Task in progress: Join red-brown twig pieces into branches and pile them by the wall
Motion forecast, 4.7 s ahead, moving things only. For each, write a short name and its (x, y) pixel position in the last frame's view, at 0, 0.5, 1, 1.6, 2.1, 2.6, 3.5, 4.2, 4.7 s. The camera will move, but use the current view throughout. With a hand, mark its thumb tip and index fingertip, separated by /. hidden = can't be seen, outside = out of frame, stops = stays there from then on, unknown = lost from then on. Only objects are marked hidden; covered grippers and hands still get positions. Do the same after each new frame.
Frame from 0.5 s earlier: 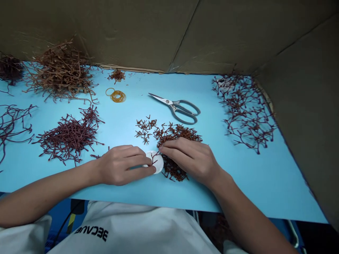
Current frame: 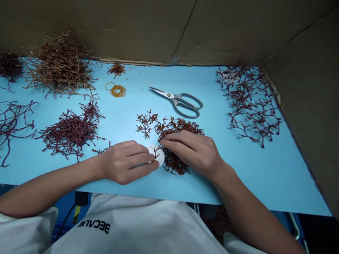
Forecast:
branched red-brown twig: (156, 152) (155, 151) (154, 150) (154, 151) (155, 144) (156, 145) (159, 144) stops
left hand: (152, 168)/(158, 165) (152, 172)/(155, 169) (150, 167)/(154, 164) (146, 169)/(154, 166) (138, 144)/(145, 143) (146, 148)/(150, 145) (148, 151)/(155, 150) (148, 151)/(158, 149) (150, 149)/(157, 149)
right hand: (170, 144)/(162, 142) (170, 144)/(161, 143) (171, 144)/(161, 142) (168, 145)/(162, 143) (172, 140)/(168, 142) (174, 138)/(170, 139) (173, 137)/(166, 137) (176, 135)/(168, 136) (177, 134)/(169, 135)

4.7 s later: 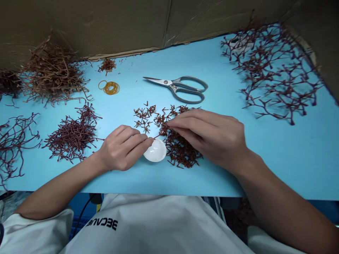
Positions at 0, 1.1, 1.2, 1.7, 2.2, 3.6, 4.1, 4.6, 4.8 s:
branched red-brown twig: (156, 137) (149, 136) (149, 139) (154, 145) (154, 144) (152, 142) (151, 142) (152, 141) (150, 139)
left hand: (147, 145)/(156, 144) (139, 134)/(139, 136) (141, 138)/(140, 138) (147, 157)/(149, 154) (149, 155)/(150, 155) (145, 153)/(147, 152) (145, 152)/(146, 152) (147, 151)/(146, 148) (145, 149)/(145, 145)
right hand: (175, 125)/(166, 127) (169, 135)/(163, 136) (168, 135)/(162, 136) (173, 133)/(162, 136) (173, 132)/(163, 133) (170, 131)/(160, 132) stops

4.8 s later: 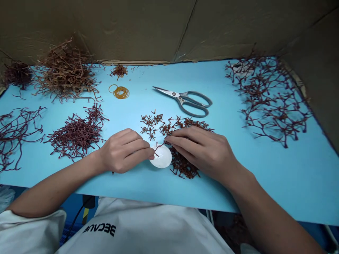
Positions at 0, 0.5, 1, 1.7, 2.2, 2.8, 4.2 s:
branched red-brown twig: (157, 147) (157, 148) (158, 151) (159, 151) (159, 151) (156, 137) (164, 115)
left hand: (152, 156)/(153, 152) (147, 153)/(150, 151) (146, 157)/(151, 158) (150, 162)/(156, 160) (149, 162)/(154, 162) (139, 131)/(143, 132) (149, 126)/(143, 113)
right hand: (176, 140)/(168, 141) (177, 141)/(168, 140) (175, 143)/(166, 143) (174, 144)/(166, 144) (174, 143)/(166, 143) (179, 138)/(172, 138) (158, 137)/(153, 132)

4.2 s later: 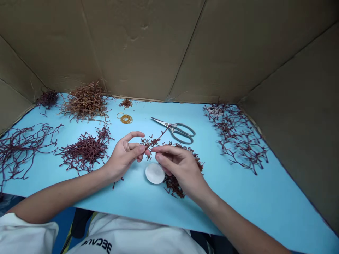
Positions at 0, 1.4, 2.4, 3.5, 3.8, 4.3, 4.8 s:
branched red-brown twig: (158, 138) (171, 103) (191, 93) (194, 90) (195, 91) (193, 97) (191, 102)
small brown forked twig piece: hidden (149, 151) (174, 119) (173, 113) (176, 112) (176, 115) (180, 116)
left hand: (149, 144)/(144, 136) (147, 153)/(148, 154) (180, 121)/(173, 122) (171, 113)/(175, 113) (177, 113)/(175, 113) (177, 110)/(174, 112) (178, 116)/(183, 114)
right hand: (154, 153)/(151, 150) (166, 114)/(170, 118) (183, 109)/(182, 116) (179, 107)/(180, 113) (181, 108)/(181, 113) (184, 114)/(188, 120) (186, 120)/(194, 126)

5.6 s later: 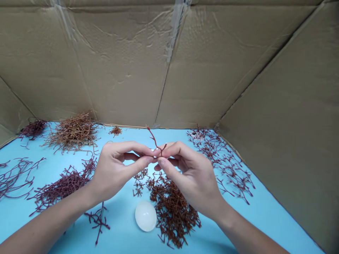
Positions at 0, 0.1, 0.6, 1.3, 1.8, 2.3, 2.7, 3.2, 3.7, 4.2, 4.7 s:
branched red-brown twig: (156, 143) (155, 143) (153, 146) (151, 149) (152, 147) (152, 147) (147, 150) (155, 147) (168, 143) (166, 144) (161, 151)
small brown forked twig piece: hidden hidden hidden hidden hidden hidden hidden hidden (141, 166) (145, 152) (149, 154)
left hand: (154, 156)/(157, 154) (154, 156)/(155, 154) (154, 156)/(143, 143) (155, 163)/(142, 140) (153, 156)/(139, 132) (132, 139)/(134, 133) (130, 138)/(132, 142) (136, 136)/(137, 136) (139, 165)/(140, 168) (148, 150)/(144, 153) (153, 153)/(152, 154)
right hand: (158, 157)/(161, 162) (157, 156)/(160, 160) (156, 158)/(156, 161) (154, 160)/(155, 164) (153, 159)/(155, 163) (157, 153)/(162, 157) (156, 157)/(159, 158) (159, 150)/(159, 157) (172, 148)/(174, 156) (173, 148)/(174, 157) (169, 153)/(173, 163)

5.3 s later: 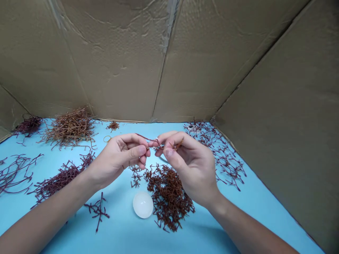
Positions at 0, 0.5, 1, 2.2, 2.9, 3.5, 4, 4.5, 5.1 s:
branched red-brown twig: (155, 141) (152, 143) (150, 141) (149, 143) (148, 141) (149, 144) (159, 142) (155, 145) (153, 147)
small brown forked twig piece: hidden hidden hidden hidden hidden hidden hidden (133, 165) (134, 148)
left hand: (151, 148)/(150, 146) (151, 150)/(148, 145) (151, 150)/(148, 144) (151, 155)/(148, 149) (151, 153)/(148, 147) (151, 156)/(146, 137) (130, 167)/(131, 163) (130, 165)/(130, 167) (135, 145)/(130, 154)
right hand: (162, 146)/(165, 153) (160, 148)/(164, 155) (157, 151)/(163, 157) (155, 152)/(158, 158) (153, 152)/(156, 157) (150, 142)/(152, 145) (158, 139)/(159, 144) (156, 143)/(159, 147) (157, 145)/(158, 149)

